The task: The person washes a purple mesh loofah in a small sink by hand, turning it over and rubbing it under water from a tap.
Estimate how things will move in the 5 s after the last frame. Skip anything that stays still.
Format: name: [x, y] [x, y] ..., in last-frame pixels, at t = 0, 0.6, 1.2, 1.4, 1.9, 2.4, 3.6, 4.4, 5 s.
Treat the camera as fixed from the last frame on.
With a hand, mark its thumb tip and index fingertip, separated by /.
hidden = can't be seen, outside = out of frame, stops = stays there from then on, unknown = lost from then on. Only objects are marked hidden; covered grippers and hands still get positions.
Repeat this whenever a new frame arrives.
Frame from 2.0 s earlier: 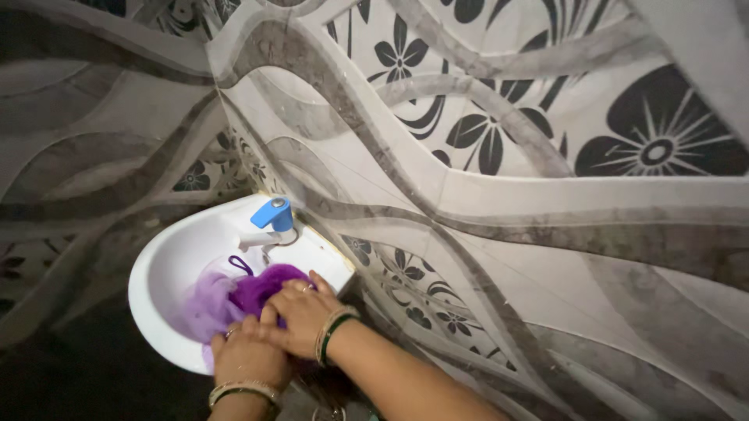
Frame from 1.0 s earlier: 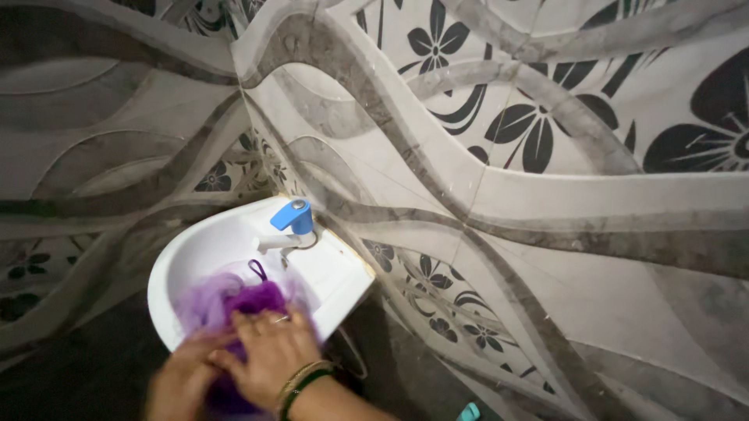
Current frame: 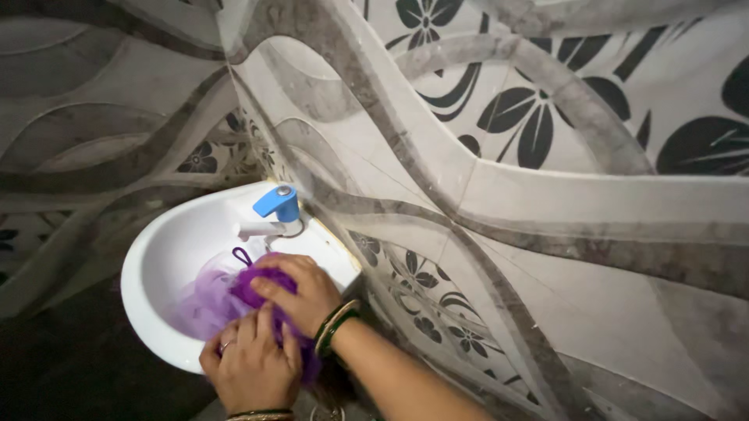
purple mesh loofah: [243, 299] [206, 286] [219, 300] [214, 300] [227, 286] [226, 268] [223, 297] [213, 289] [206, 289]
left hand: [279, 329]/[260, 317] [181, 295]/[179, 270] [183, 338]/[181, 304] [181, 331]/[175, 295] [265, 319]/[267, 305] [282, 309]/[288, 283] [235, 358]/[217, 316] [224, 340]/[206, 307] [195, 348]/[192, 306]
right hand: [255, 285]/[261, 269] [254, 297]/[273, 263] [258, 297]/[274, 270] [264, 295]/[273, 271] [278, 283]/[271, 258] [280, 281]/[272, 263] [282, 286]/[273, 275] [260, 263]/[278, 268] [263, 260]/[278, 268]

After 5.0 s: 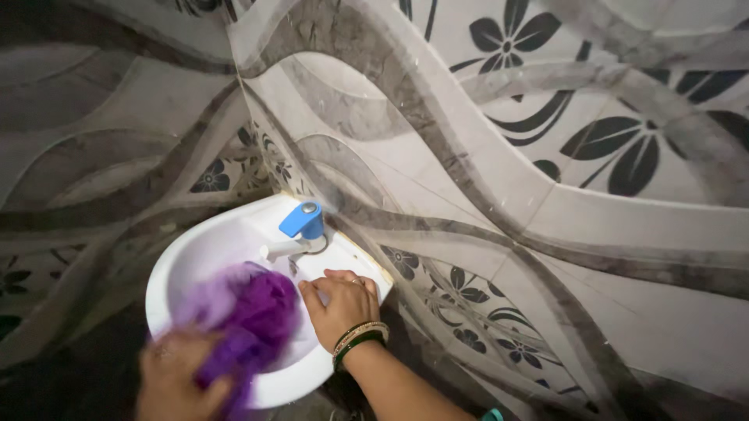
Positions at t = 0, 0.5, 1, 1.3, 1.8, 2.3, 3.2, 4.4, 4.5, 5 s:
purple mesh loofah: [239, 318] [215, 321] [201, 298] [203, 306] [194, 327] [229, 289] [259, 312] [264, 310] [254, 317] [262, 312]
left hand: [233, 380]/[227, 336] [237, 364]/[204, 338] [194, 302]/[186, 280] [193, 319]/[171, 294] [155, 349]/[127, 316] [192, 280]/[132, 249] [289, 354]/[280, 310] [304, 357]/[295, 361] [275, 375]/[266, 376] [300, 357]/[293, 360]
right hand: [301, 287]/[313, 292] [299, 295]/[307, 297] [300, 294]/[306, 297] [301, 293]/[306, 297] [300, 298]/[304, 301] [303, 299]/[307, 300] [297, 312]/[311, 303] [299, 298]/[314, 302] stops

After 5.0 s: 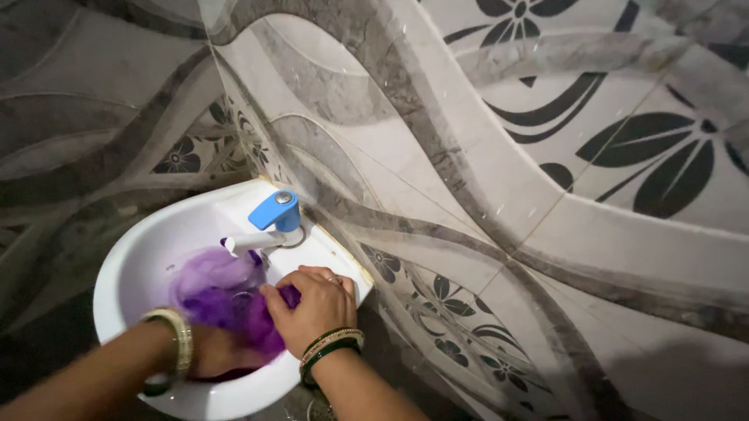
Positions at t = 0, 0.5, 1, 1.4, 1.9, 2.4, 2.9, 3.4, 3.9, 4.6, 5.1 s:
purple mesh loofah: [225, 306] [228, 296] [224, 298] [208, 277] [185, 304] [218, 264] [174, 261] [185, 283] [210, 317] [195, 282] [203, 296]
left hand: [267, 357]/[261, 358] [272, 358]/[258, 354] [263, 358]/[245, 353] [257, 328]/[230, 325] [173, 269]/[187, 283] [257, 282]/[225, 230] [209, 320]/[217, 260] [192, 355]/[215, 297] [199, 359]/[217, 328] [200, 334]/[227, 283] [199, 354]/[225, 323]

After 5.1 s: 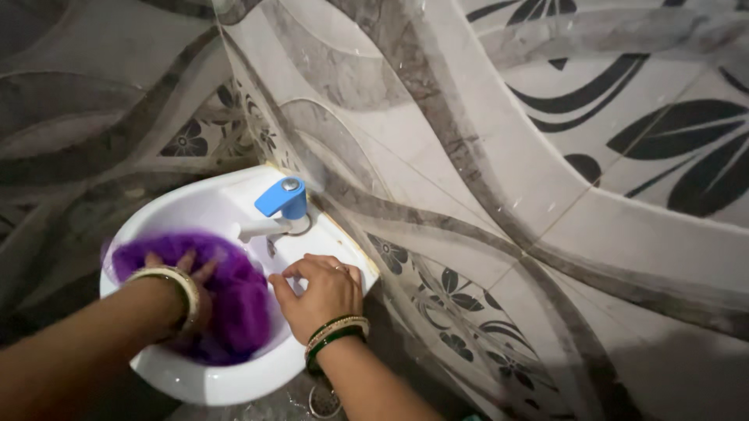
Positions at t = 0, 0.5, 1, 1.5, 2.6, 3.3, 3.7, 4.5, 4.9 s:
purple mesh loofah: [204, 288] [216, 315] [230, 320] [210, 289] [212, 259] [219, 256] [233, 267] [224, 236] [236, 250]
left hand: [199, 345]/[225, 314] [223, 347]/[263, 341] [225, 378]/[262, 345] [242, 310]/[239, 272] [252, 246]/[220, 219] [265, 258]/[246, 227] [301, 272]/[294, 238] [288, 264]/[273, 225] [294, 299]/[289, 247]
right hand: [271, 280]/[286, 283] [269, 281]/[282, 283] [272, 279]/[286, 281] [272, 278]/[286, 279] [285, 265]/[289, 261] [287, 255]/[293, 250] [284, 255]/[294, 249] [290, 252]/[296, 249] [292, 253]/[296, 253]

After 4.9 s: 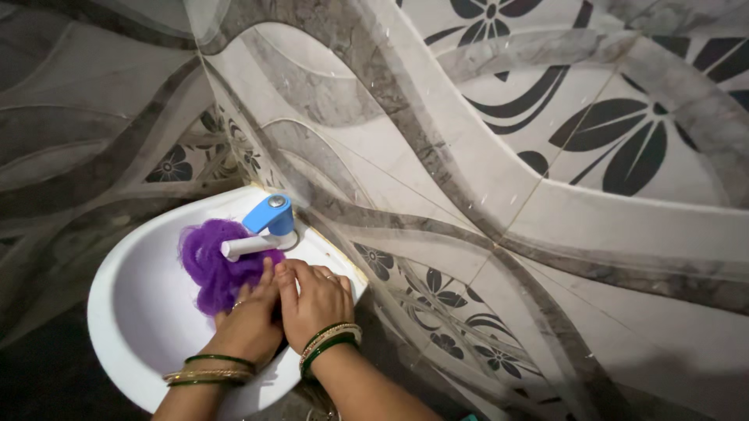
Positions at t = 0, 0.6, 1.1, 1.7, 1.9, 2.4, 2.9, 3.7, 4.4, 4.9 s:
purple mesh loofah: [227, 269] [226, 268] [228, 269] [228, 270] [230, 270] [225, 291] [202, 273] [223, 341] [225, 328] [229, 299]
left hand: [286, 314]/[279, 263] [287, 307]/[279, 261] [288, 306]/[283, 264] [297, 297]/[299, 265] [285, 295]/[287, 262] [276, 318]/[256, 266] [247, 307]/[233, 265] [239, 364]/[250, 351] [246, 363]/[256, 361] [274, 326]/[255, 279]

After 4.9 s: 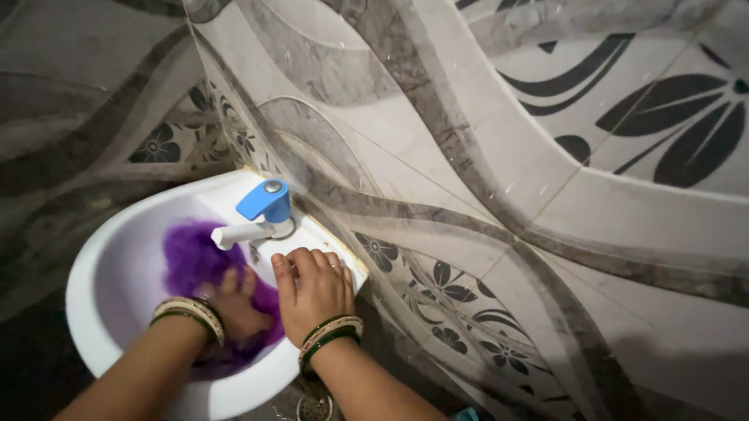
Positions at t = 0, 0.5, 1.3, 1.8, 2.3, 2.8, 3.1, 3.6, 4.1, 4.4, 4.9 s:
purple mesh loofah: [218, 290] [164, 251] [140, 284] [118, 298] [252, 324] [260, 307] [207, 342] [215, 338] [255, 321] [235, 321] [213, 338]
left hand: [266, 318]/[245, 268] [196, 306]/[205, 247] [143, 338]/[140, 286] [105, 331]/[94, 297] [323, 336]/[274, 292] [328, 341]/[317, 293] [241, 418]/[242, 360] [264, 391]/[246, 347] [325, 319]/[298, 294] [311, 315]/[289, 290] [266, 410]/[252, 355]
right hand: [275, 258]/[290, 269] [273, 259]/[286, 273] [273, 260]/[287, 274] [274, 264]/[287, 278] [299, 264]/[285, 254] [295, 343]/[298, 294] outside/[199, 343] [203, 419]/[215, 349] [281, 298]/[287, 296] [267, 306]/[275, 301] [172, 410]/[223, 356]

